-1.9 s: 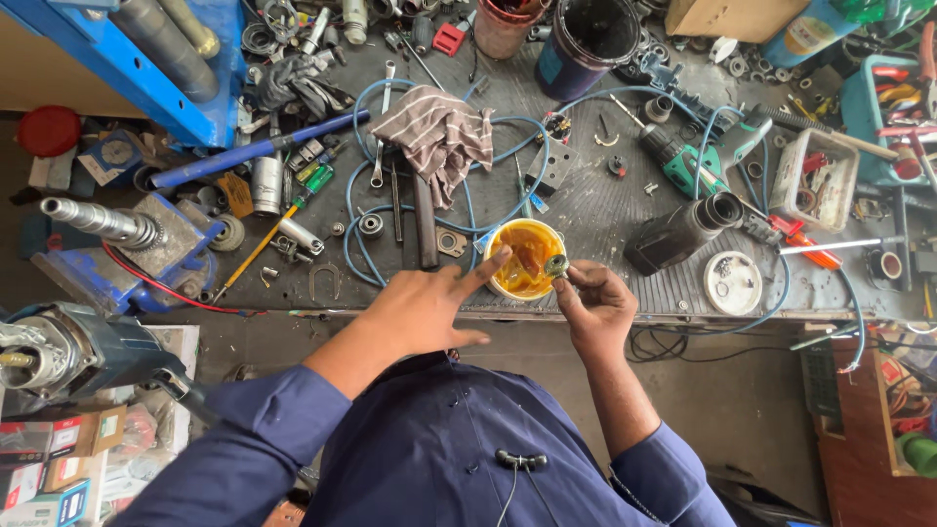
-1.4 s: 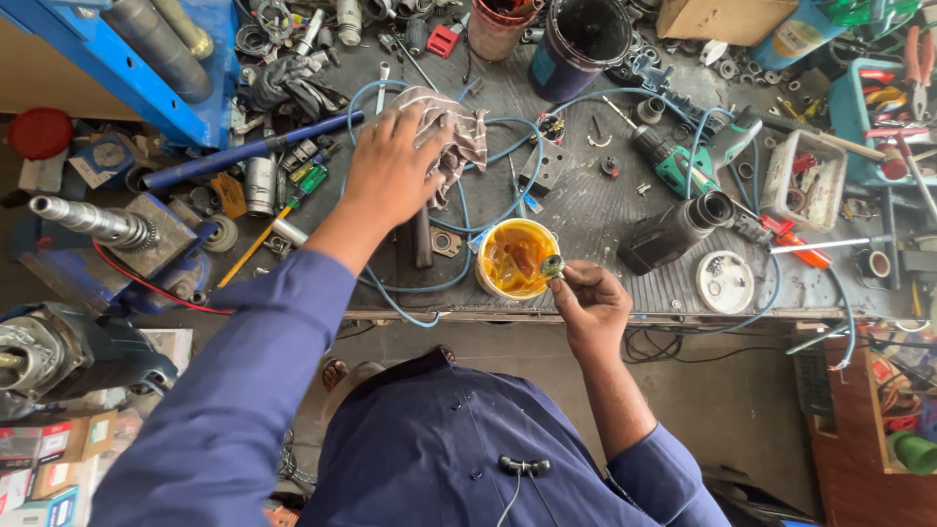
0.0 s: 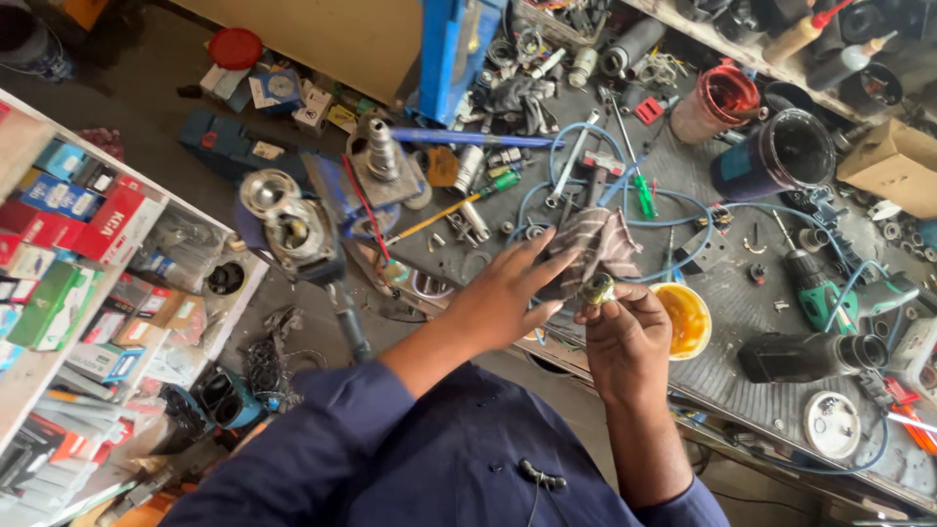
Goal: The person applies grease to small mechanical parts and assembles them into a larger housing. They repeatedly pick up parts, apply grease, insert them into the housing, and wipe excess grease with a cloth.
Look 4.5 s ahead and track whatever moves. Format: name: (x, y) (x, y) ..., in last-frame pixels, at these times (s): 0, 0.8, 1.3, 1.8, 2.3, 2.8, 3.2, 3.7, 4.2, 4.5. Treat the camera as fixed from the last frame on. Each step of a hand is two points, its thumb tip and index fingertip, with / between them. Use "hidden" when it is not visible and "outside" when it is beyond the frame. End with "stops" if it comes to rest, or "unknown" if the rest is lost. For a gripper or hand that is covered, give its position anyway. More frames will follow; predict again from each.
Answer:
metal bearing ring with pin: (597, 290) (591, 351) (604, 374) (647, 383) (669, 378) (679, 397) (687, 416) (700, 420) (660, 385) (628, 376)
round steel gear hub: (534, 233) (534, 233) (541, 243) (549, 254) (589, 310) (653, 297) (660, 317) (670, 344) (620, 337) (610, 350)
left hand: (555, 306)/(572, 253) (482, 290)/(490, 263) (548, 228)/(550, 231) (557, 272)/(564, 239) (595, 322)/(609, 291) (665, 312)/(680, 295) (640, 321)/(648, 317) (700, 332)/(694, 339) (623, 334)/(631, 324) (609, 345)/(616, 337)
right hand: (614, 307)/(614, 291) (596, 368)/(603, 355) (605, 393)/(613, 379) (653, 401)/(660, 385) (675, 394)/(680, 379) (685, 416)/(690, 402) (693, 433)/(699, 420) (707, 440)/(714, 428) (667, 405)/(678, 388) (644, 388)/(641, 368)

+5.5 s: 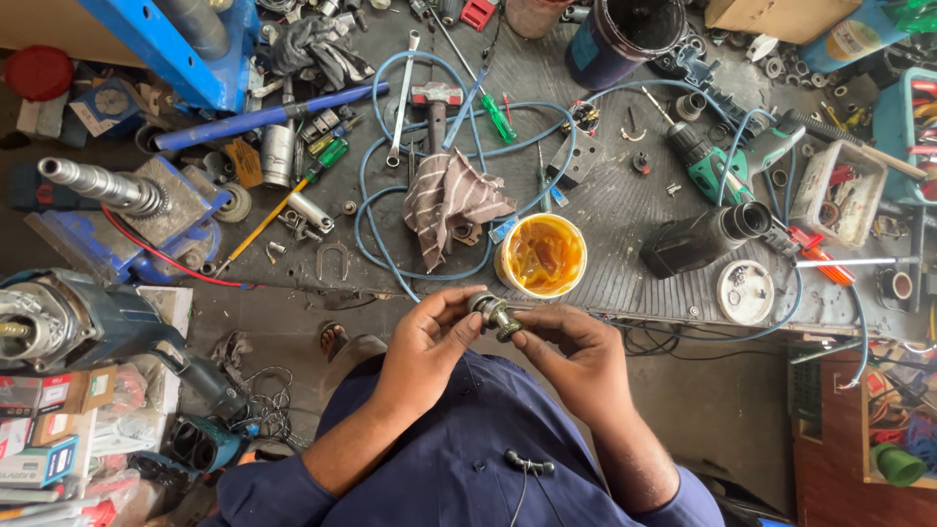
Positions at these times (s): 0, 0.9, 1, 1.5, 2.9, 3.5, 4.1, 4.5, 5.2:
striped brown cloth: (451, 202) (451, 202) (451, 202) (426, 204) (439, 195) stops
metal bearing ring with pin: (504, 322) (348, 375) (275, 404) (92, 453) outside outside outside (220, 348) (295, 266)
round steel gear hub: (486, 307) (334, 369) (264, 400) (73, 454) outside outside outside (204, 343) (290, 264)
left hand: (478, 318)/(484, 292) (330, 374)/(361, 342) (257, 398)/(302, 360) (73, 466)/(118, 415) outside outside outside (175, 355)/(204, 331) (286, 255)/(300, 251)
right hand: (519, 341)/(518, 318) (372, 375)/(382, 299) (313, 395)/(322, 315) (386, 205)/(382, 171) (66, 351)/(58, 302) (44, 349)/(30, 321) (85, 355)/(61, 311) (267, 346)/(248, 312) (314, 288)/(340, 243)

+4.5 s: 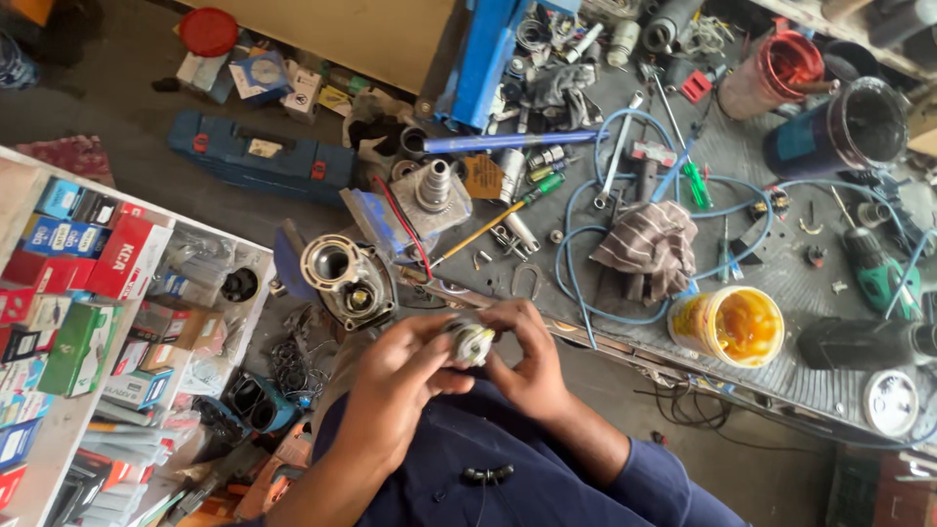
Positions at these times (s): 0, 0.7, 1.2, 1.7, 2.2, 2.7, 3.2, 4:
striped brown cloth: (647, 246) (647, 246) (647, 246) (647, 236) (632, 337) (674, 381) (598, 380) (599, 319)
metal bearing ring with pin: (471, 344) (505, 279) stops
round steel gear hub: (464, 337) (504, 277) stops
left hand: (438, 341)/(450, 324) (496, 266)/(502, 265) (494, 268)/(495, 261) (495, 285)/(485, 265) (623, 378)/(634, 314) (648, 396)/(670, 407) (592, 457)/(621, 386) (632, 339)/(610, 292)
right hand: (485, 349)/(484, 315) (509, 302)/(539, 266) (513, 291)/(543, 256) (632, 272)/(670, 228) (674, 342)/(692, 326) (643, 383)/(702, 362) (639, 380)/(601, 350) (581, 317)/(630, 277)

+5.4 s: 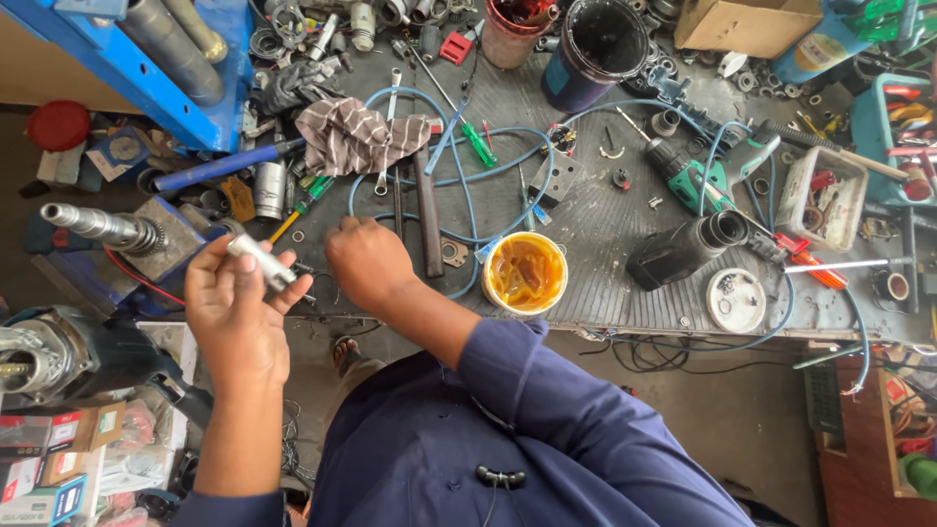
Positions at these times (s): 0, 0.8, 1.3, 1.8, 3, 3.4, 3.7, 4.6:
hollow silver piston cylinder: (261, 262) (407, 289) (436, 302) (479, 300) hidden hidden (530, 291) (547, 289)
small steel striker plug: hidden hidden (535, 277) (530, 302) (620, 312) (640, 312) (643, 316) (636, 321)
left hand: (250, 260)/(234, 243) (416, 306)/(409, 274) (437, 320)/(431, 285) (480, 316)/(479, 278) (510, 280)/(509, 281) (508, 292)/(510, 295) (510, 284)/(541, 296) (530, 293)/(550, 288)
right hand: (335, 257)/(337, 247) (513, 276)/(515, 266) (554, 284)/(554, 275) (551, 309)/(547, 300) (638, 322)/(634, 313) (660, 323)/(657, 317) (661, 329)/(659, 322) (654, 331)/(651, 323)

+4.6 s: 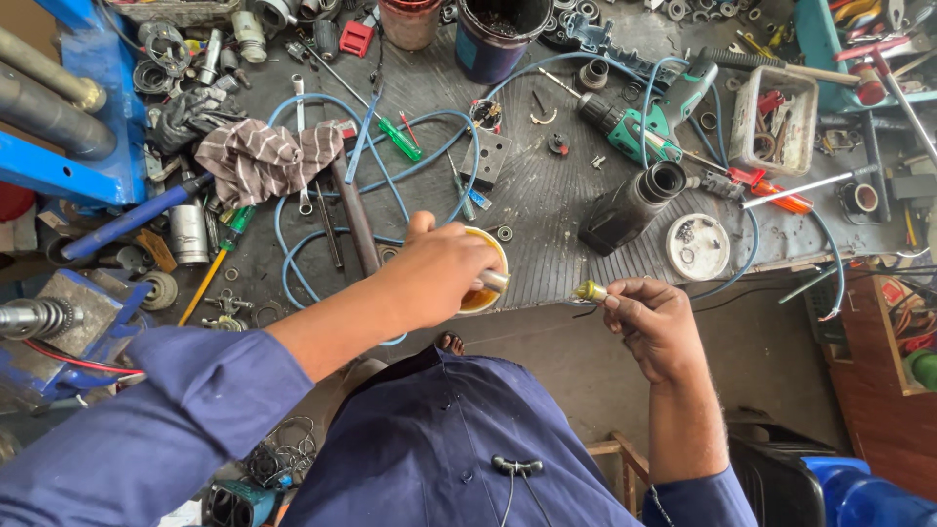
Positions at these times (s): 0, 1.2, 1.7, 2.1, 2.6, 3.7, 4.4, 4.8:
hollow silver piston cylinder: (492, 280) (440, 365) (466, 387) (475, 408) (478, 417) (479, 437) (435, 388) (441, 355)
small steel striker plug: (591, 293) (462, 364) (486, 389) (498, 412) (491, 424) hidden hidden hidden
left hand: (472, 290)/(492, 280) (444, 393)/(438, 353) (471, 391)/(450, 380) (482, 413)/(459, 406) (480, 422)/(463, 416) (482, 437)/(465, 432) (452, 387)/(434, 378) (454, 376)/(457, 354)
right hand: (612, 299)/(609, 292) (483, 376)/(478, 358) (487, 398)/(414, 325) (497, 412)/(411, 341) (485, 435)/(414, 359) (461, 443)/(446, 378) (482, 378)/(464, 283) (540, 343)/(437, 315)

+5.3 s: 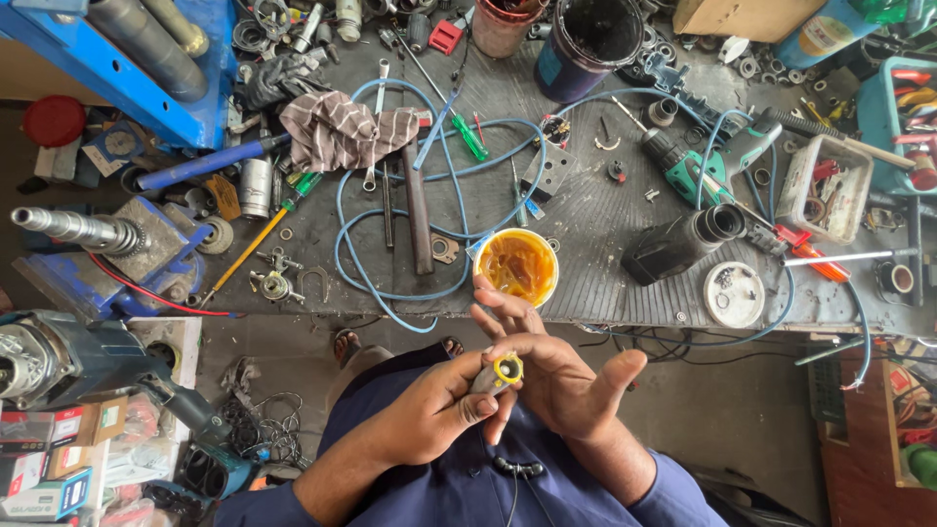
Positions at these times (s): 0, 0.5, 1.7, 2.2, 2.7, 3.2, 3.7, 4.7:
striped brown cloth: (344, 130) (344, 130) (344, 130) (344, 130) (344, 130) (344, 130) (339, 123) (367, 251)
hollow silver piston cylinder: (496, 375) (492, 391) (491, 381) (472, 388) (480, 367) (459, 318) (365, 231) (365, 231)
left hand: (497, 403)/(514, 392) (490, 422)/(511, 409) (492, 394)/(493, 373) (488, 389)/(486, 366) (488, 371)/(487, 348) (467, 329)/(462, 311) (356, 158)/(338, 111) (346, 321)/(338, 258)
right hand: (655, 361)/(494, 356) (612, 503)/(527, 380) (498, 434)/(525, 249) (503, 381)/(572, 234) (533, 340)/(628, 208) (524, 305)/(638, 200) (484, 281)/(580, 195) (451, 260)/(426, 218)

